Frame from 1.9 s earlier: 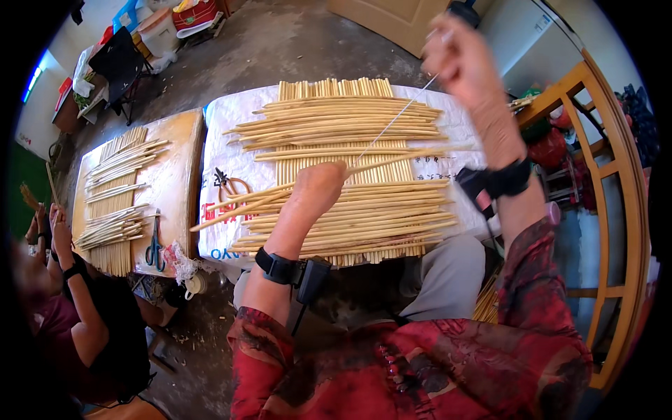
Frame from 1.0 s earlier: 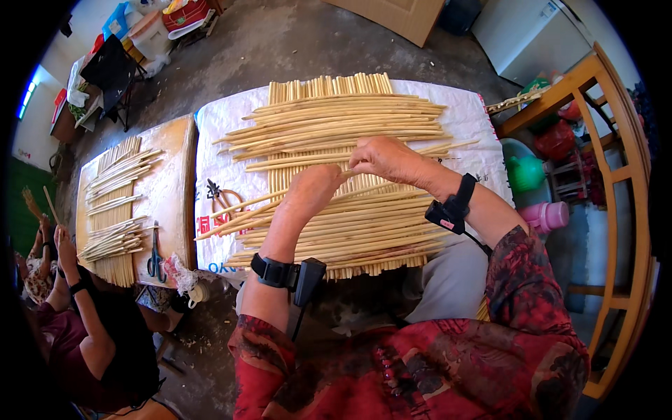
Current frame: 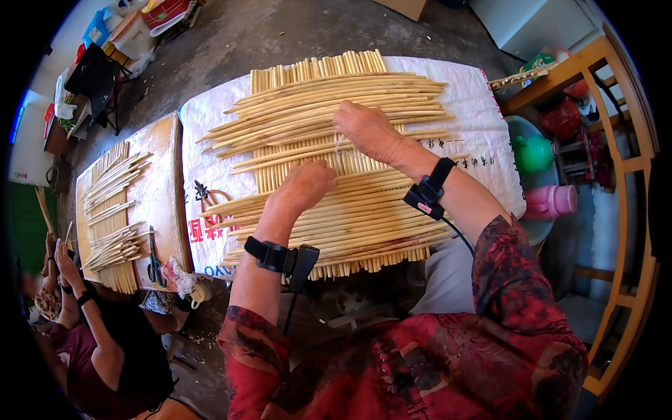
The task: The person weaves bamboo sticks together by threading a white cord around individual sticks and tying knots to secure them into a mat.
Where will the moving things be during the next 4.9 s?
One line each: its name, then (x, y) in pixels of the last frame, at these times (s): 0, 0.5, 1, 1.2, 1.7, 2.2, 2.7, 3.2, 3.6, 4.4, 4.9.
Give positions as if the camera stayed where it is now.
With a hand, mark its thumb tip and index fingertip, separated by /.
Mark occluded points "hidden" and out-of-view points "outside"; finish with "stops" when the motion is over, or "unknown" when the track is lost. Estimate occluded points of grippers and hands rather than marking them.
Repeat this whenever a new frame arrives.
white cord: (338, 150) (341, 153) (346, 149) (342, 150) (335, 162) (346, 163) (364, 156) (375, 187) (384, 213) stops
small bunch of bamboo sticks: (320, 150) (320, 150) (320, 150) (320, 150) (320, 150) (320, 150) (320, 150) (320, 150) (340, 149) (331, 149) (354, 169)
left hand: (329, 183)/(326, 184) (320, 176)/(318, 169) (365, 192)/(352, 166) (360, 196)/(350, 172) (351, 203)/(344, 178) (354, 201)/(343, 178) (352, 199)/(342, 175) (303, 174)/(301, 168) (306, 159)/(308, 151) (302, 164)/(305, 145) (341, 189)/(339, 172)
right hand: (341, 129)/(343, 125) (335, 136)/(339, 132) (346, 131)/(349, 129) (341, 134)/(342, 133) (329, 138)/(335, 137) (347, 141)/(350, 140) (374, 136)/(371, 133) (427, 119)/(418, 108) (387, 170)/(387, 171) (391, 154)/(386, 142) (394, 141)/(382, 140)

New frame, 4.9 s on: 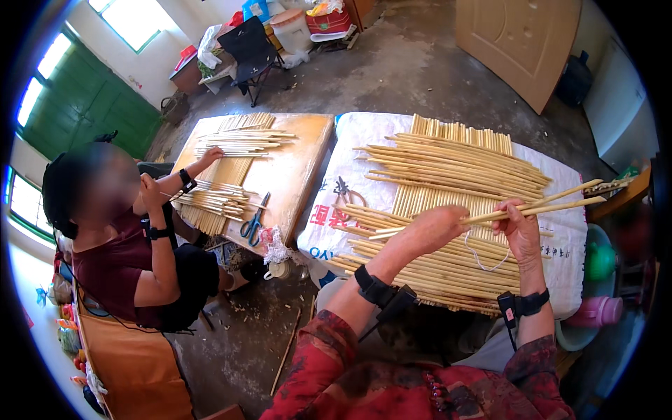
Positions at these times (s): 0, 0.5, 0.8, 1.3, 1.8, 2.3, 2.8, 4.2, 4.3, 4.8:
small bunch of bamboo sticks: (478, 218) (485, 200) (481, 206) (481, 202) (471, 205) (458, 223) (445, 233) (450, 208) (450, 208) (465, 199)
left hand: (464, 229)/(465, 217) (455, 194)/(463, 189) (442, 189)/(451, 189) (428, 185)/(434, 182) (427, 190)/(436, 187) (436, 210)/(443, 214) (438, 225)/(446, 228) (426, 195)/(436, 193) (426, 194)/(435, 191) (415, 186)/(422, 185)
right hand: (511, 207)/(502, 204) (513, 200)/(505, 195) (502, 205)/(494, 200) (517, 205)/(505, 199) (499, 210)/(501, 200) (494, 209)/(494, 206) (491, 208)/(492, 207) (483, 206)/(481, 200) (482, 213)/(481, 209) (483, 229)/(476, 229)

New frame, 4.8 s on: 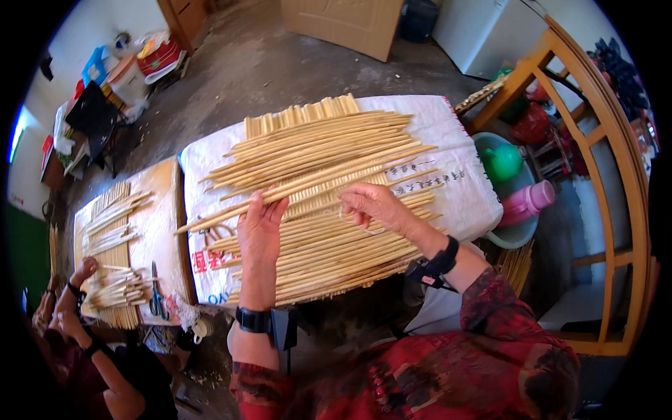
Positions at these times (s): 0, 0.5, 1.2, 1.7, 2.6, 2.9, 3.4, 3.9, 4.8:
small bunch of bamboo sticks: (310, 184) (328, 180) (323, 187) (315, 190) (326, 194) (316, 193) (306, 205) (314, 200) (323, 180)
left hand: (257, 195)/(264, 190) (258, 198)/(267, 190) (272, 195)/(279, 191) (272, 193)/(280, 187) (286, 193)/(291, 193) (286, 200)/(296, 197) (295, 198)/(306, 192) (292, 191)/(302, 189) (300, 216)/(299, 215)
right hand: (347, 201)/(342, 204) (383, 155)/(371, 158) (399, 159)/(393, 163) (399, 162)/(392, 166) (346, 201)/(336, 181) (341, 200)/(334, 187) (343, 203)/(340, 219) (353, 186)/(349, 200) (349, 186)/(343, 177)

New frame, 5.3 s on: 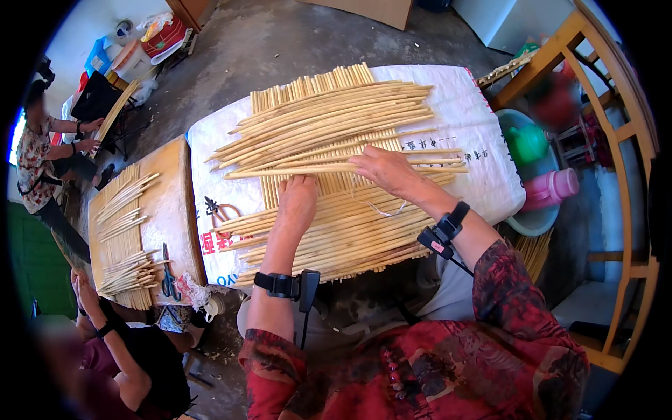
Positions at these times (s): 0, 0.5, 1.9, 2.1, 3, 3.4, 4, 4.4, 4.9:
small bunch of bamboo sticks: (344, 167) (338, 183) (344, 183) (344, 184) (332, 185) (331, 175) (344, 177) (336, 163) (337, 169)
left hand: (314, 188)/(313, 178) (324, 210)/(322, 208) (321, 212)/(317, 201) (320, 213)/(316, 200) (328, 210)/(323, 199) (321, 188)/(328, 187) (301, 180)/(310, 174) (278, 177)/(287, 170) (296, 177)/(306, 170)
right hand: (359, 173)/(353, 161) (348, 189)/(349, 183) (350, 189)/(349, 180) (350, 190)/(349, 180) (356, 186)/(349, 175) (359, 180)/(350, 167) (353, 186)/(347, 171) (385, 155)/(375, 165) (409, 142)/(398, 144)

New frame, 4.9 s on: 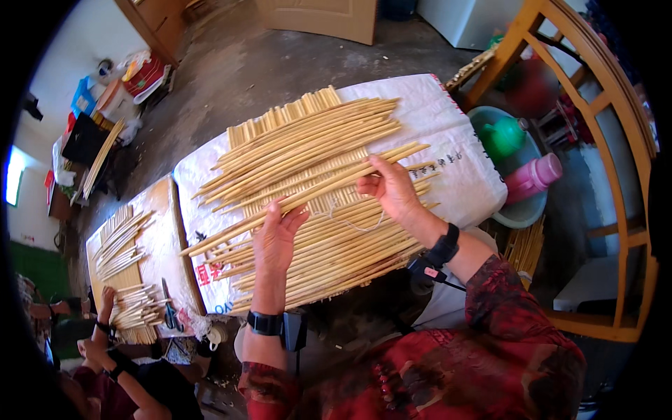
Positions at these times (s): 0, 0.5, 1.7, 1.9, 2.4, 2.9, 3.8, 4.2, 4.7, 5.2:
small bunch of bamboo sticks: (310, 194) (303, 200) (310, 190) (314, 184) (315, 184) (314, 185) (315, 184) (311, 187) (316, 191) (324, 194)
left hand: (272, 206)/(282, 198) (281, 202)/(289, 196) (227, 208)/(239, 205) (228, 207)/(239, 206) (227, 209)/(240, 203) (217, 211)/(228, 205) (244, 207)/(248, 200) (258, 201)/(261, 199) (265, 201)/(268, 196) (264, 206)/(268, 200)
right hand: (375, 158)/(366, 162) (382, 162)/(373, 164) (388, 154)/(377, 157) (402, 143)/(390, 148) (409, 142)/(401, 147) (412, 140)/(406, 145) (408, 140)/(400, 145) (409, 143)/(398, 149) (331, 199)/(327, 186) (321, 203)/(311, 191)

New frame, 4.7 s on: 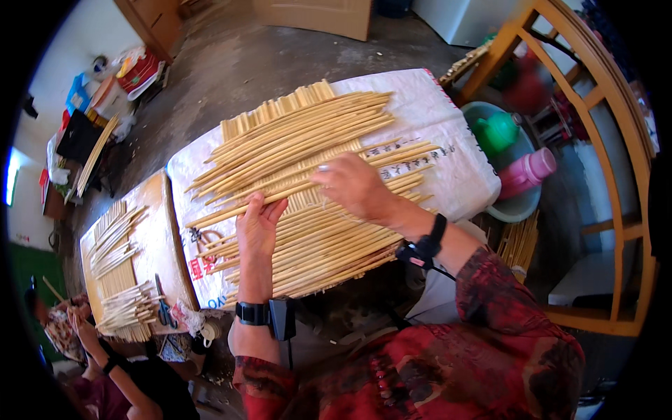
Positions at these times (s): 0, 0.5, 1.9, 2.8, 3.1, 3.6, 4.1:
small bunch of bamboo sticks: (310, 182) (318, 185) (305, 205) (300, 207) (304, 208) (303, 201) (316, 208)
left hand: (259, 192)/(262, 188) (258, 198)/(262, 192) (304, 227)/(301, 227) (304, 224)/(302, 227) (303, 224)/(301, 224) (296, 200)/(293, 199) (306, 217)/(306, 232)
right hand: (325, 189)/(321, 176) (315, 194)/(305, 182) (316, 204)/(312, 195) (313, 207)/(305, 197) (313, 206)/(303, 195) (312, 204)/(307, 197) (320, 214)/(309, 205)

